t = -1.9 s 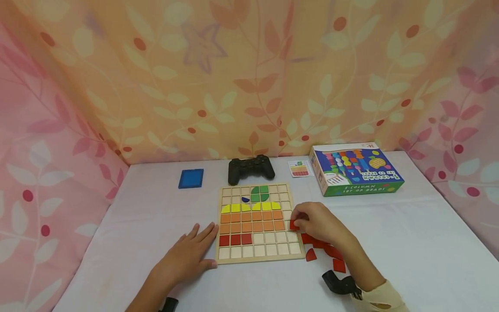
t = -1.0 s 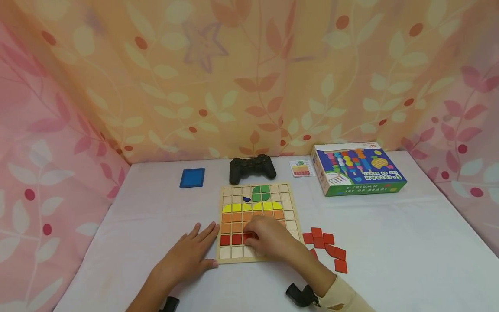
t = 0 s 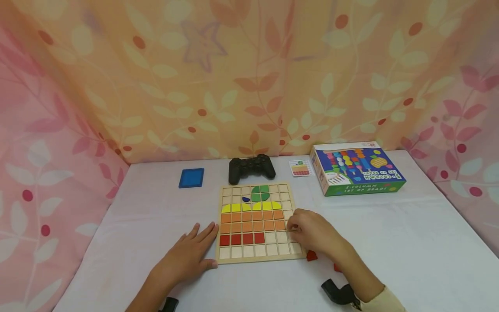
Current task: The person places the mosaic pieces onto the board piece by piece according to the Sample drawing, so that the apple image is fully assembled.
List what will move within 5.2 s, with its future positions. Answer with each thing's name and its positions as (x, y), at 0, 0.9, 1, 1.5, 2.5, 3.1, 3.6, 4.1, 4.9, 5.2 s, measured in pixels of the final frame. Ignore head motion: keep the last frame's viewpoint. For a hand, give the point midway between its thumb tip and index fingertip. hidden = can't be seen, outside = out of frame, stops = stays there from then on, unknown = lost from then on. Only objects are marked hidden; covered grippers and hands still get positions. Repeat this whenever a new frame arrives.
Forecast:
red square tile: (308, 237) (308, 235) (306, 236) (308, 236) (269, 237) stops
red square tile: (317, 232) (317, 232) (317, 232) (317, 232) (317, 232) (318, 233) (320, 234) (318, 233) (281, 235) (282, 235)
right hand: (288, 235) (305, 240) (302, 238) (301, 240) (265, 241) (301, 231) (317, 237) (314, 235) (278, 237) (270, 238)

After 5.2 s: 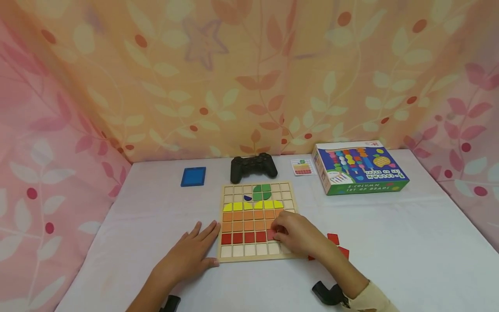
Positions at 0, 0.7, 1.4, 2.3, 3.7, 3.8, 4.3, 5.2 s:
red quarter-circle tile: (311, 257) (311, 257) (311, 257) (314, 251) (259, 246) (245, 247) (238, 249) (226, 250)
right hand: (271, 237) (311, 230) (331, 242) (313, 259) (256, 252) (243, 253) (222, 255) (319, 247)

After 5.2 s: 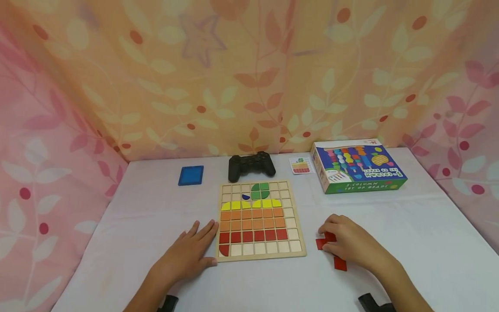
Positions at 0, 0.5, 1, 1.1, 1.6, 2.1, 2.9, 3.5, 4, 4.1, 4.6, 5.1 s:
red square tile: (321, 244) (320, 241) (297, 239) (286, 239) (239, 249) stops
red square tile: (330, 237) (330, 237) (330, 237) (330, 237) (330, 237) (330, 237) (329, 237) (327, 238) (302, 237) (293, 237) (254, 246) (245, 249)
right hand: (317, 246) (319, 246) (292, 244) (282, 244) (238, 252) (235, 257) (319, 244) (322, 244) (297, 241) (288, 242) (251, 249) (244, 253)

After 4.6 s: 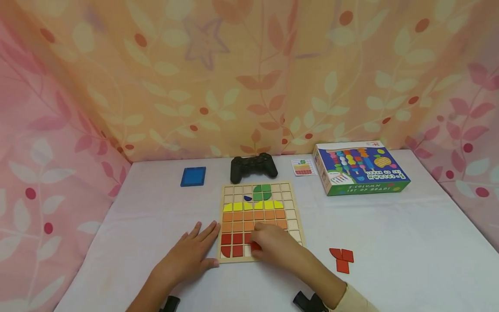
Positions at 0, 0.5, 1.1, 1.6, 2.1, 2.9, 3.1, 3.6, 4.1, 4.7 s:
red square tile: (343, 266) (343, 266) (343, 266) (342, 263) (340, 251) (298, 244) (277, 248) (259, 252) (259, 251) (262, 249)
red square tile: (348, 256) (348, 256) (348, 256) (347, 256) (333, 244) (330, 240) stops
right hand: (253, 250) (246, 254) (272, 254) (336, 260) (333, 252) (294, 249) (273, 253) (257, 258) (256, 256) (266, 263)

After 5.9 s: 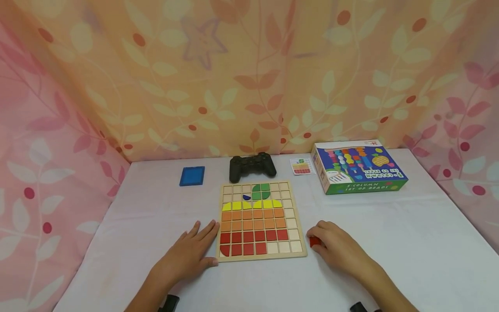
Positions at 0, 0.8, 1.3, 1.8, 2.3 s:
red square tile: (315, 241) (271, 247) stops
right hand: (310, 245) (268, 253) (307, 248) (322, 253) unknown

